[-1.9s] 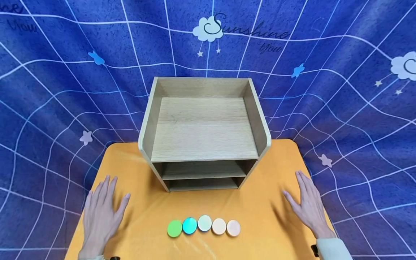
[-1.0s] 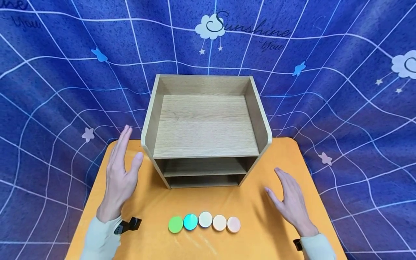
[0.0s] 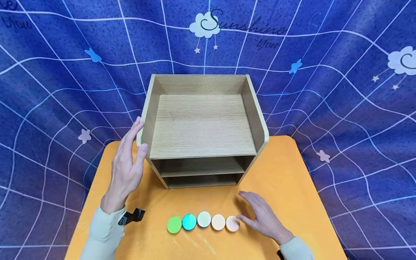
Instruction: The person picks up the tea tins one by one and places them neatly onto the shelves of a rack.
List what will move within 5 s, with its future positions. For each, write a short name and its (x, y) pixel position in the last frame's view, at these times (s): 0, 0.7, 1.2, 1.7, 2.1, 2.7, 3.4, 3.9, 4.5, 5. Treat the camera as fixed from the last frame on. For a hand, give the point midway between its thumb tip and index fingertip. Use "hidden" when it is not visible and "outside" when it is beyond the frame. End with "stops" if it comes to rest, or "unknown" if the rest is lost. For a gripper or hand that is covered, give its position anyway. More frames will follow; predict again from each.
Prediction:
orange round tea tin: (232, 224) (232, 224) (232, 224) (232, 224) (232, 224) (233, 216) (229, 197) (221, 173) (204, 149) (176, 141)
right hand: (234, 205) (226, 223) (225, 225) (225, 225) (225, 224) (225, 216) (221, 196) (212, 174) (195, 150) (167, 142)

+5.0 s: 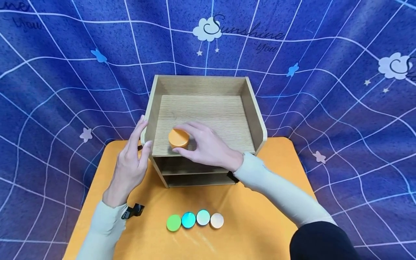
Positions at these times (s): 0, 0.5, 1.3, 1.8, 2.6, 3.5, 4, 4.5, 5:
orange round tea tin: (179, 139) (165, 139) (161, 141) stops
right hand: (169, 139) (156, 141) (151, 142) (153, 138) (177, 161) (198, 212) (207, 217) (208, 221) (209, 221)

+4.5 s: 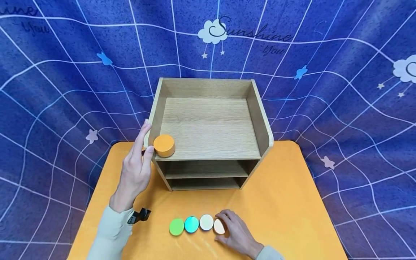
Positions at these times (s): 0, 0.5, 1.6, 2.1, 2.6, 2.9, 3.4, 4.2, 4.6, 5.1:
orange round tea tin: (220, 226) (220, 227) (221, 224) (222, 222) (222, 219) (221, 214) (218, 206) (217, 172) (209, 159) (199, 153)
right hand: (211, 227) (213, 226) (214, 224) (215, 222) (214, 217) (213, 213) (211, 204) (210, 171) (202, 160) (190, 154)

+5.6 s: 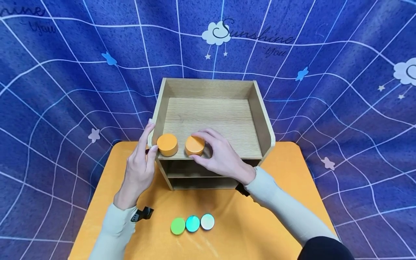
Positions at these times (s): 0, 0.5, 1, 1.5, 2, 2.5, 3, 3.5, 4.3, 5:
right hand: (186, 146) (181, 145) (179, 144) (185, 144) (195, 161) (202, 191) (201, 208) (200, 220) (198, 222) (198, 223)

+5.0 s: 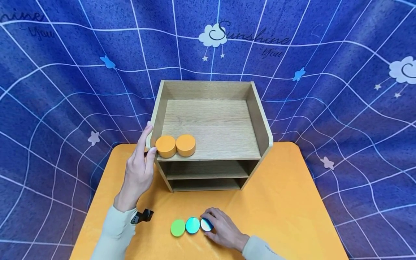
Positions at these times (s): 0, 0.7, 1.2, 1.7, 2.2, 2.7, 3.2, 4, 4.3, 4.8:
shiny blue round tea tin: (207, 224) (207, 224) (207, 223) (207, 223) (208, 222) (208, 222) (206, 219) (206, 210) (207, 201) (213, 174)
right hand: (198, 225) (199, 224) (199, 224) (199, 224) (200, 223) (200, 222) (197, 220) (198, 211) (199, 201) (204, 175)

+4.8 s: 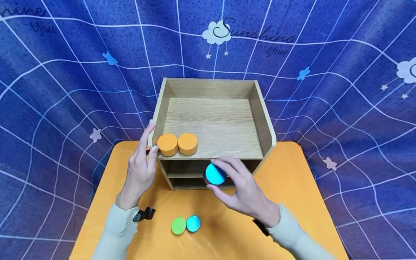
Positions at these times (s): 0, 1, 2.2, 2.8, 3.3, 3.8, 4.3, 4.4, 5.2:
shiny blue round tea tin: (215, 174) (212, 143) (207, 144) stops
right hand: (206, 174) (202, 144) (200, 141) (207, 146) (205, 177) (193, 206) (190, 216) (190, 218) (184, 222)

